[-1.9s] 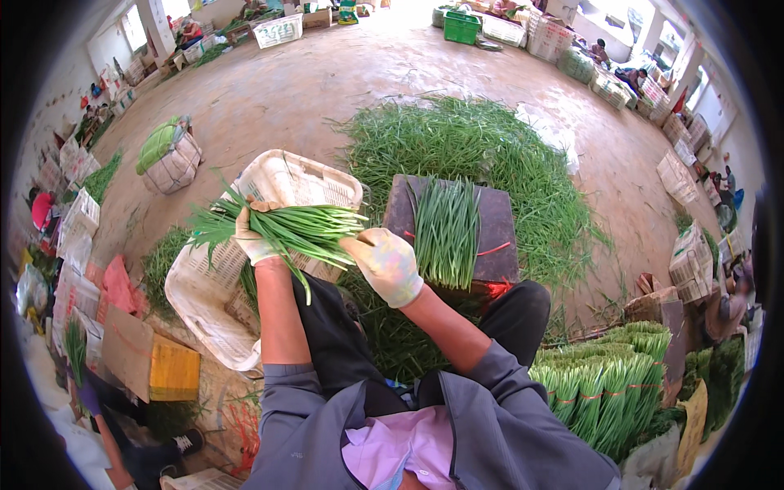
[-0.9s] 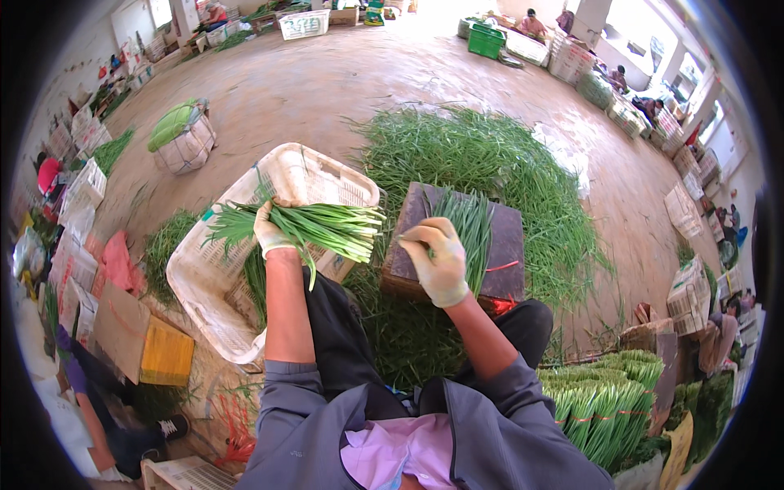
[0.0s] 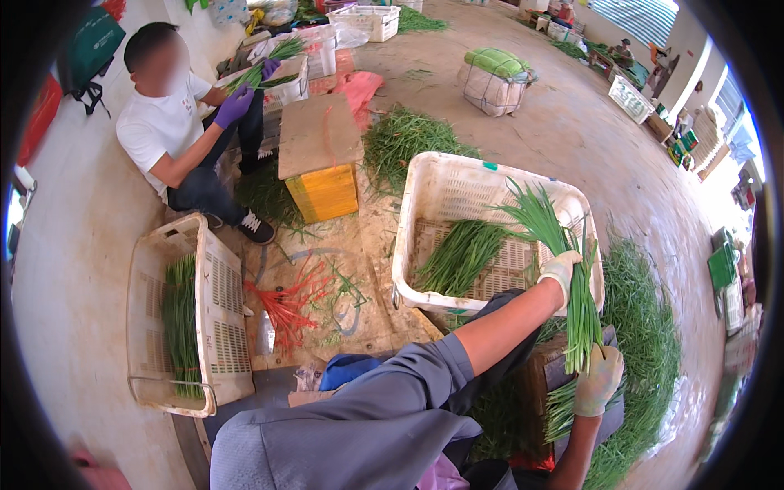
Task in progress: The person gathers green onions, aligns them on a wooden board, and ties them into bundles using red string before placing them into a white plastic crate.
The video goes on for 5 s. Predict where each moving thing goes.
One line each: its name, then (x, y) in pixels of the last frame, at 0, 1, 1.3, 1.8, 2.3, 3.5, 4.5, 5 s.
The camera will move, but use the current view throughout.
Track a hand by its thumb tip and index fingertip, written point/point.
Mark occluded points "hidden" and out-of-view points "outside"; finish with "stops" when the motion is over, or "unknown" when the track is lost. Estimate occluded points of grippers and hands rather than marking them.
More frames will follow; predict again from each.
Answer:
bunch of green onions: (573, 276) (571, 275) (570, 274) (567, 273) (556, 272) (559, 273) (562, 270) (583, 269)
left hand: (579, 255)/(585, 262) (577, 256)/(579, 262) (577, 257)/(580, 263) (575, 256)/(578, 262) (568, 237)/(574, 246) (568, 235)/(574, 234) (572, 236)/(576, 236) (601, 268)/(602, 264)
right hand: (590, 357)/(594, 345) (591, 351)/(599, 339) (593, 350)/(597, 341) (576, 368)/(587, 359) (527, 410)/(534, 395) (590, 351)/(588, 346) (555, 347)/(551, 342) (571, 397)/(601, 385)

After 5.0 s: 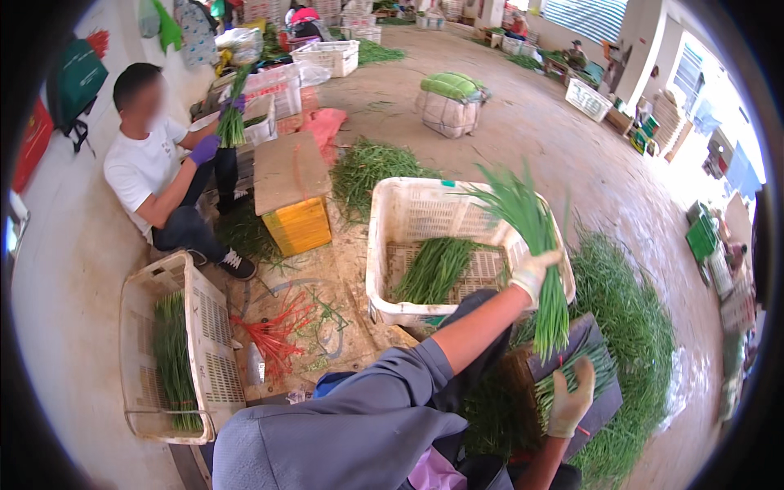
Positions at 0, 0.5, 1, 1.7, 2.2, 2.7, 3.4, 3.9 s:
bunch of green onions: (543, 257) (551, 313) (588, 362) (572, 390) hidden hidden hidden hidden
left hand: (559, 252)/(559, 249) (568, 309)/(566, 316) (557, 324)/(554, 319) (486, 223)/(486, 219) (438, 288)/(406, 270) (428, 277)/(402, 265) (414, 300)/(406, 281) (400, 277)/(401, 281)
right hand: (556, 376)/(584, 359) (525, 354)/(530, 342) (574, 378)/(571, 372) (568, 400)/(582, 419) (597, 433)/(615, 448) (592, 421)/(618, 423) (594, 413)/(618, 411) (591, 400)/(614, 395)

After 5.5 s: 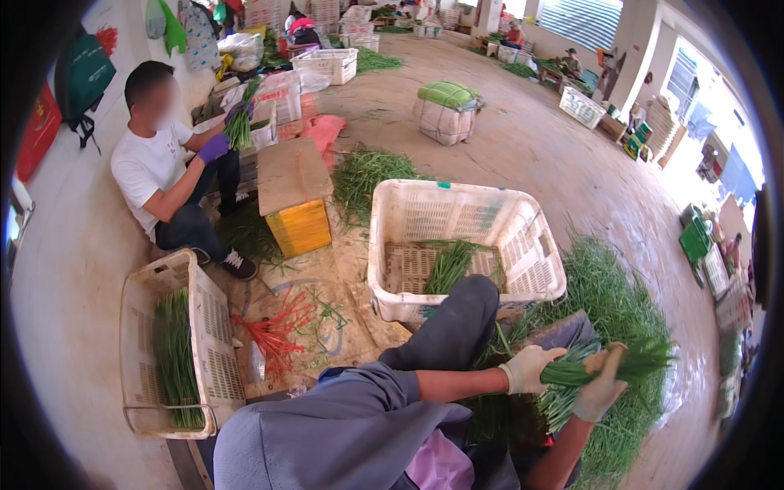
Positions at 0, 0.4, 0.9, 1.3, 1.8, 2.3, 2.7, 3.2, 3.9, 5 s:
bunch of green onions: (606, 364) (619, 370) (597, 347) (544, 292) (508, 269) (505, 276) (517, 282) (507, 277) (507, 276) (517, 283)
left hand: (549, 381)/(565, 351) (504, 386)/(500, 384) (562, 375)/(587, 334) (562, 305)/(563, 303) (526, 254)/(525, 260) (518, 252)/(525, 258) (520, 253)/(527, 260) (508, 241)/(516, 250) (511, 241)/(518, 245) (524, 265)/(537, 259)
right hand: (617, 346)/(609, 345) (666, 346)/(656, 343) (615, 313)/(606, 317) (500, 370)/(526, 350) (499, 377)/(505, 373) (484, 391)/(489, 385) (534, 341)/(543, 340) (507, 386)/(520, 380) (537, 368)/(547, 361) (536, 344)/(538, 342)

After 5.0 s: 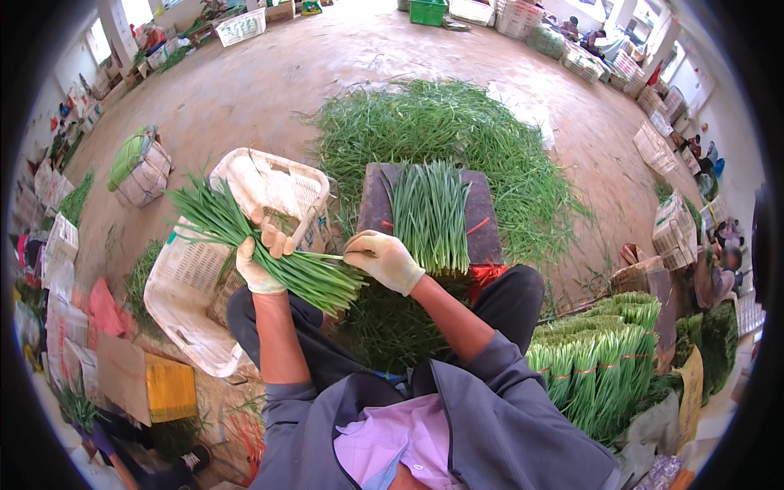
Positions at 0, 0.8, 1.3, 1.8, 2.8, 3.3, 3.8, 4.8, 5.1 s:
bunch of green onions: (270, 251) (277, 252) (276, 255) (273, 255) (351, 184) (317, 228) (291, 249) (298, 245) (279, 248)
left hand: (249, 241)/(255, 217) (245, 237)/(254, 211) (240, 240)/(250, 215) (249, 238)/(260, 209) (380, 208)/(374, 184) (332, 228)/(333, 215) (272, 221)/(277, 229) (265, 231)/(271, 226) (243, 237)/(250, 234)
right hand: (348, 260)/(348, 254) (369, 269)/(364, 250) (395, 313)/(391, 296) (351, 277)/(351, 267) (359, 222)/(370, 186) (331, 273)/(327, 252) (379, 281)/(376, 274) (346, 239)/(356, 240) (399, 226)/(398, 232)

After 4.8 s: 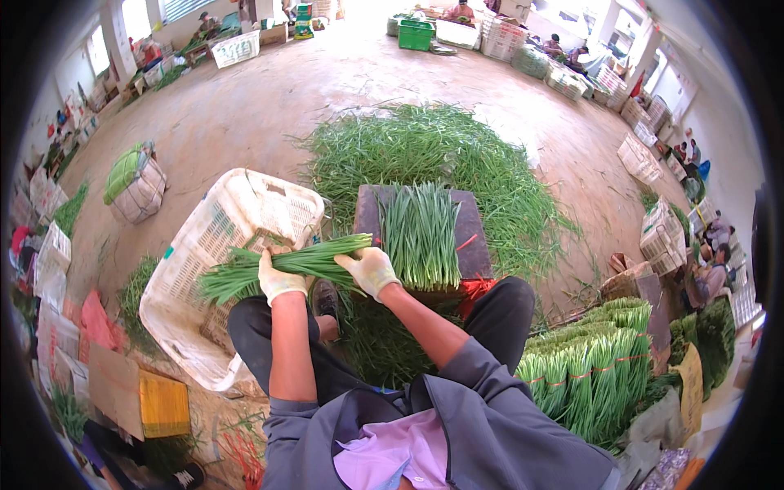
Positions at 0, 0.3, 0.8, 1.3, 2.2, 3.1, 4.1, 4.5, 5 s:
bunch of green onions: (294, 263) (275, 267) (284, 256) (292, 256) (292, 254) (278, 262) (283, 266) (288, 270) (279, 267)
left hand: (262, 250)/(269, 245) (241, 255)/(248, 252) (245, 256)/(254, 247) (253, 254)/(262, 243) (249, 257)/(258, 243) (235, 256)/(241, 249) (245, 248)/(251, 243) (252, 246)/(260, 241) (236, 251)/(243, 243)
right hand: (341, 257)/(350, 259) (391, 244)/(390, 250) (337, 259)/(348, 256) (350, 263)/(354, 263) (354, 239)/(347, 242) (420, 267)/(410, 258) (380, 274)/(374, 267) (368, 264)/(363, 259) (399, 308)/(387, 299)

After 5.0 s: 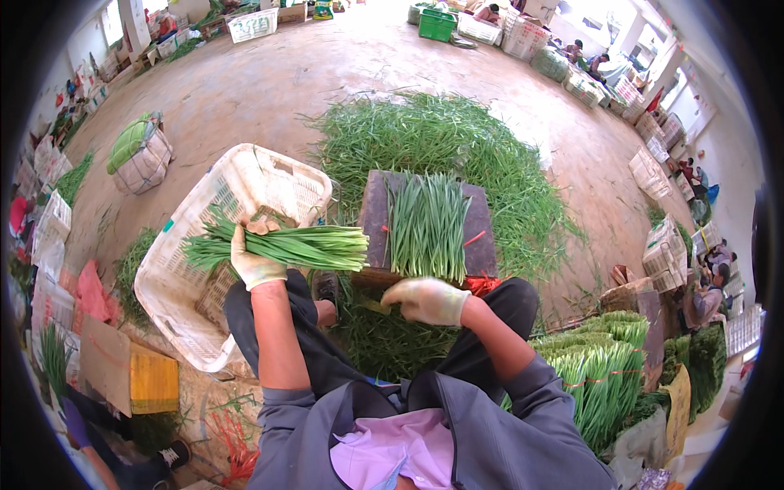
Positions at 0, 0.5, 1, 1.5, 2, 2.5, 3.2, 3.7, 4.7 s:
bunch of green onions: (282, 246) (285, 248) (282, 250) (313, 244) (422, 198) (426, 227) hidden hidden hidden
left hand: (238, 226)/(247, 218) (245, 225)/(250, 215) (245, 225)/(252, 217) (307, 221)/(316, 214) (408, 190)/(397, 192) (378, 256)/(378, 246) (386, 268)/(385, 265) (387, 268)/(386, 266) (394, 265)/(394, 263)
right hand: (403, 299)/(392, 289) (374, 283)/(365, 277) (375, 273)/(371, 267) (384, 314)/(404, 258) (421, 244)/(441, 227) (414, 249)/(444, 241) (427, 265)/(430, 260) (396, 267)/(397, 265) (396, 276)/(397, 277)

